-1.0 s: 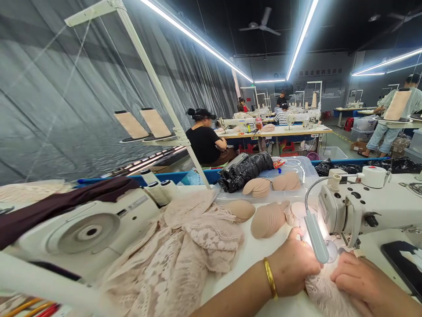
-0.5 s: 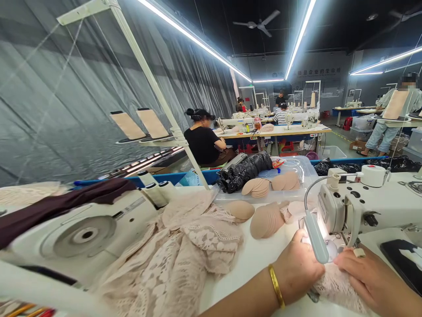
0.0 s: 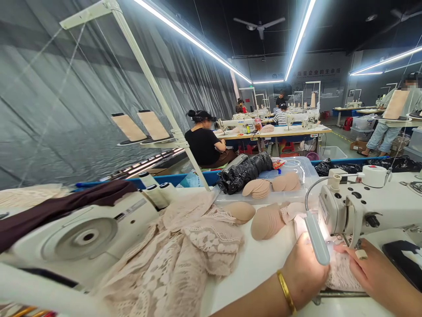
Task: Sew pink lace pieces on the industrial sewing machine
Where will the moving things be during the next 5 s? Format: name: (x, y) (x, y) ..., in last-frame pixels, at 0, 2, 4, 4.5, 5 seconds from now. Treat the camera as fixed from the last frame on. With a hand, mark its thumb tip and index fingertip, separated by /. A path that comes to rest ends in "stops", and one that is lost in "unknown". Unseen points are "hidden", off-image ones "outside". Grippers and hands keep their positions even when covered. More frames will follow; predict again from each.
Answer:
right hand: (353, 256)/(336, 252) (350, 263)/(327, 251) (347, 262)/(329, 251) (348, 254)/(342, 254) (347, 255)/(340, 251)

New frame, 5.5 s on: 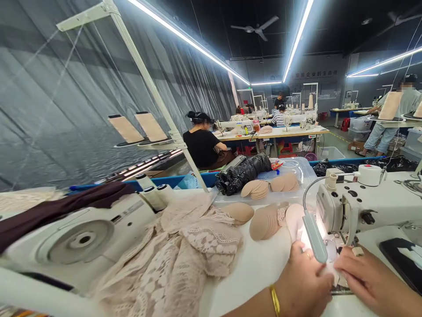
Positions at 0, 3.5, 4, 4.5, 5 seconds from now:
pink lace piece: hidden hidden (161, 236) outside outside
metal thread snips: hidden hidden hidden (377, 276) (327, 311)
left hand: (327, 283)/(322, 280) (196, 250)/(195, 237) (196, 208)/(207, 226) (273, 310)/(277, 292) outside/(314, 272)

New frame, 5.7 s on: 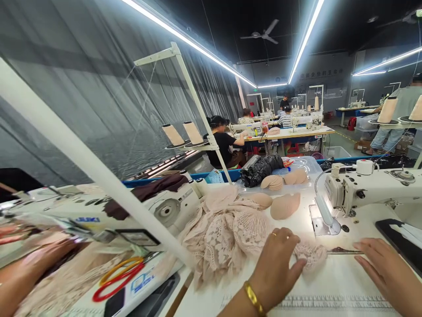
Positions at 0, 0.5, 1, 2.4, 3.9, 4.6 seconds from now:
pink lace piece: (311, 255) (321, 274) (314, 278) (313, 271) (315, 248) (318, 251)
metal thread snips: (374, 250) (387, 258) (387, 258) (387, 258) hidden hidden
left hand: (296, 255)/(297, 246) (309, 256)/(305, 259) (316, 250)/(298, 255) (299, 247)/(293, 247) (320, 250)/(314, 250) (320, 246)/(321, 246)
right hand: (358, 258)/(352, 245) (324, 258)/(321, 260) (328, 247)/(333, 259) (332, 244)/(335, 265) (337, 240)/(321, 241) (339, 245)/(333, 253)

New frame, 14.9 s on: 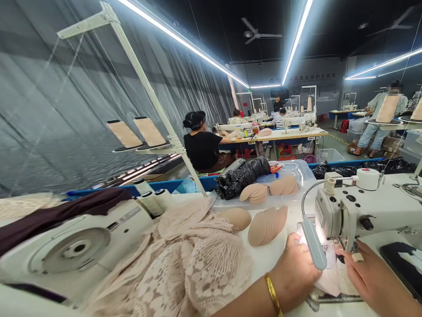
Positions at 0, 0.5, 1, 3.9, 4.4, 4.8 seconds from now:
pink lace piece: (331, 273) (332, 274) (331, 275) (286, 306) outside outside
right hand: (350, 263)/(334, 251) (348, 258)/(335, 248) (348, 279)/(340, 287) (313, 278)/(316, 292) (311, 289)/(313, 303) (309, 294)/(310, 301)

